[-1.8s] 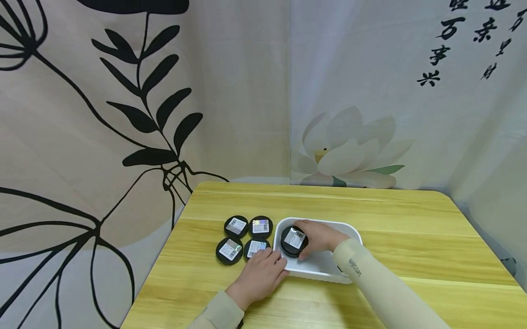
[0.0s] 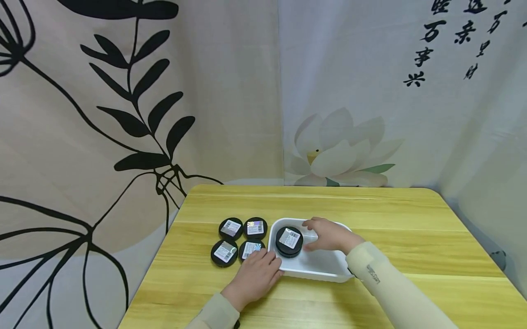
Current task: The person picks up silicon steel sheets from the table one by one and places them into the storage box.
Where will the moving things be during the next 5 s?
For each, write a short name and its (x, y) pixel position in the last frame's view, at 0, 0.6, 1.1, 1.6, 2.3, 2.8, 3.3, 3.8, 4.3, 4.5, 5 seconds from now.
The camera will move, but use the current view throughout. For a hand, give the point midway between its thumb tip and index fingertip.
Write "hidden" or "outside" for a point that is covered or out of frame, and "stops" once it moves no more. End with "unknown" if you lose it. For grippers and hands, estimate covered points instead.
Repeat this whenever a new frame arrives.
right hand: (298, 236) (303, 239) (308, 242) (312, 246) (316, 251) (319, 255) (324, 260) (328, 263) (331, 270) (330, 275) (332, 280)

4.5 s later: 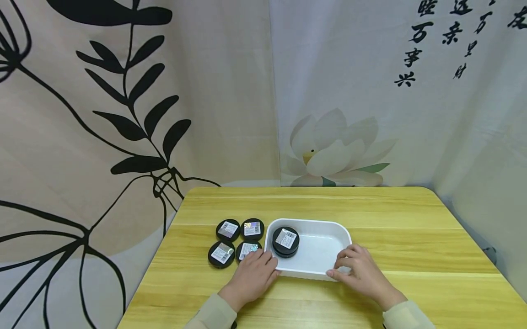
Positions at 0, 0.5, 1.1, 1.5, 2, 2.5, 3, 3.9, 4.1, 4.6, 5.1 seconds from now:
left hand: (272, 268) (271, 269) (271, 269) (272, 269) (272, 268) (272, 269) (272, 270) (271, 264) (270, 261) (267, 256) (264, 253)

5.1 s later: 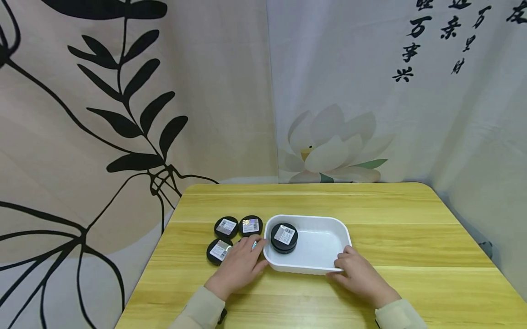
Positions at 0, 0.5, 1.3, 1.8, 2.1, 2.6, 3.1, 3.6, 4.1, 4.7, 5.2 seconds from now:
left hand: (263, 250) (258, 247) (251, 247) (251, 250) (251, 250) (248, 249) stops

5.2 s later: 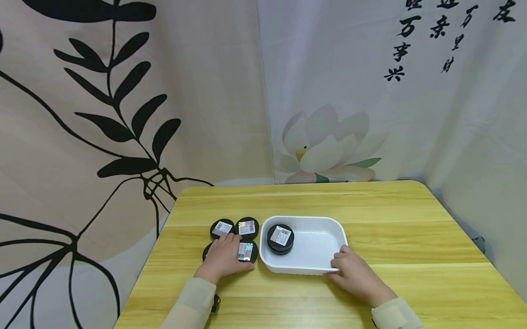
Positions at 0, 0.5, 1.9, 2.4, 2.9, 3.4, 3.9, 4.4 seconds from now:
round black silicon steel sheet with label: (245, 251) (246, 251) (245, 248) (246, 246) (247, 241) (248, 239) (248, 238) (252, 236)
left hand: (242, 250) (242, 250) (241, 246) (242, 245) (242, 241) (243, 239) (244, 236) (248, 235)

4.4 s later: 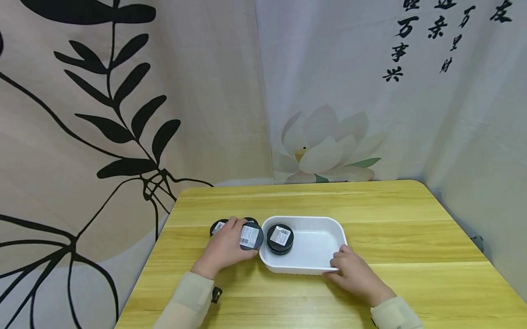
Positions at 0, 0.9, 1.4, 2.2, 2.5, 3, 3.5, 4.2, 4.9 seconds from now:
round black silicon steel sheet with label: (251, 236) (261, 233) (264, 234) (270, 232) (272, 232) (275, 233) (278, 234) stops
left hand: (247, 235) (258, 233) (261, 234) (267, 232) (269, 233) (272, 232) (274, 234) (276, 234) (278, 233)

